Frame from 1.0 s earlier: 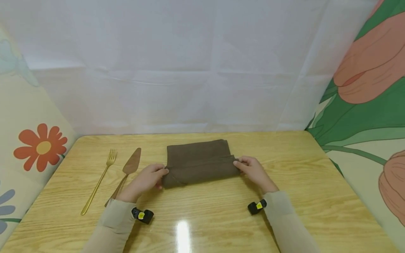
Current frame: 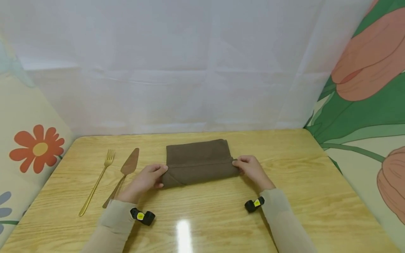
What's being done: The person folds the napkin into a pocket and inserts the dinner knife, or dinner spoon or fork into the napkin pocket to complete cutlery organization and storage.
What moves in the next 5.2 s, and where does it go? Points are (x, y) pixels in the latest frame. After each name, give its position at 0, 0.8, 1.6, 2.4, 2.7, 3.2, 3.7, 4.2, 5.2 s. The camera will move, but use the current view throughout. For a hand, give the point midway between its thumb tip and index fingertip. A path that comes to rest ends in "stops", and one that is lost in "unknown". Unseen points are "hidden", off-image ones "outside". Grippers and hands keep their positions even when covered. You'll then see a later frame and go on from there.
left hand: (157, 169) (157, 168) (154, 168) (177, 175) (173, 174) (169, 173) (160, 169) (153, 166) (155, 164)
right hand: (222, 164) (219, 162) (220, 161) (204, 170) (202, 169) (206, 168) (209, 165) (218, 158) (213, 156)

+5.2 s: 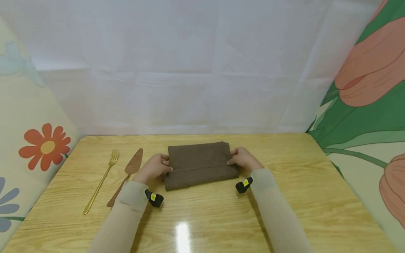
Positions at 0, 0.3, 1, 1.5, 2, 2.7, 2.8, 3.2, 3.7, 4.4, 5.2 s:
brown cloth napkin: (201, 165) (201, 166) (200, 166) (202, 169) (204, 171) (204, 179) stops
left hand: (159, 164) (160, 168) (161, 166) (164, 163) (163, 169) (159, 184) (159, 186) (159, 189) (163, 187) (161, 188) (179, 174)
right hand: (216, 158) (216, 159) (214, 156) (216, 159) (220, 158) (223, 178) (223, 181) (221, 184) (218, 177) (220, 186) (200, 171)

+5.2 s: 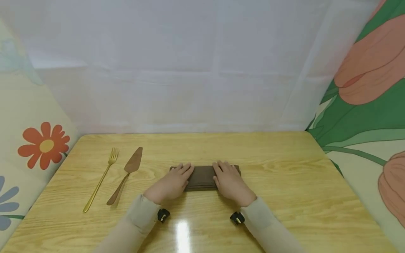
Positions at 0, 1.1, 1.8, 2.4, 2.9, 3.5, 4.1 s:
left hand: (179, 173) (161, 185) (165, 170) (163, 185) stops
right hand: (200, 169) (196, 168) (172, 177) (170, 174) (167, 179) (167, 184) (168, 187)

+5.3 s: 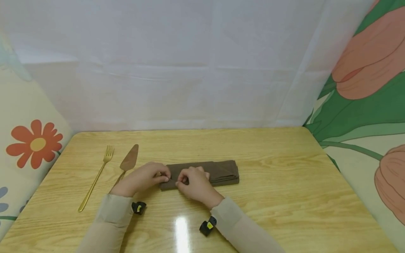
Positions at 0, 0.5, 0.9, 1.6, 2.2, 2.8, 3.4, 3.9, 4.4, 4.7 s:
left hand: (158, 179) (158, 177) (158, 177) (155, 180) (155, 183) (157, 186) (156, 184) (157, 180) (156, 172) (158, 164)
right hand: (166, 183) (165, 183) (165, 184) (166, 183) (176, 182) (207, 181) (215, 183) (215, 178) (215, 168) (217, 159)

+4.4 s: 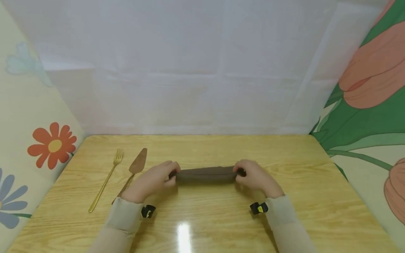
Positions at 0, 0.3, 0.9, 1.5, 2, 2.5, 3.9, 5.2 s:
left hand: (164, 175) (166, 168) (164, 167) (169, 173) (167, 174) (169, 170) (179, 182) (184, 176)
right hand: (221, 173) (224, 164) (223, 166) (224, 161) (226, 163) (213, 184) (205, 169) (200, 173)

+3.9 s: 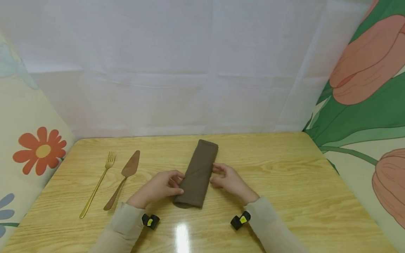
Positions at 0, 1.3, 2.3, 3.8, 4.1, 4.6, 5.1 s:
copper cake server knife: (125, 179) (125, 179) (125, 179) (125, 180) (124, 180) (127, 179) (133, 177)
left hand: (172, 183) (177, 177) (175, 175) (117, 172) (114, 179) (115, 182) (124, 179)
right hand: (199, 170) (194, 174) (194, 186) (196, 187) unknown

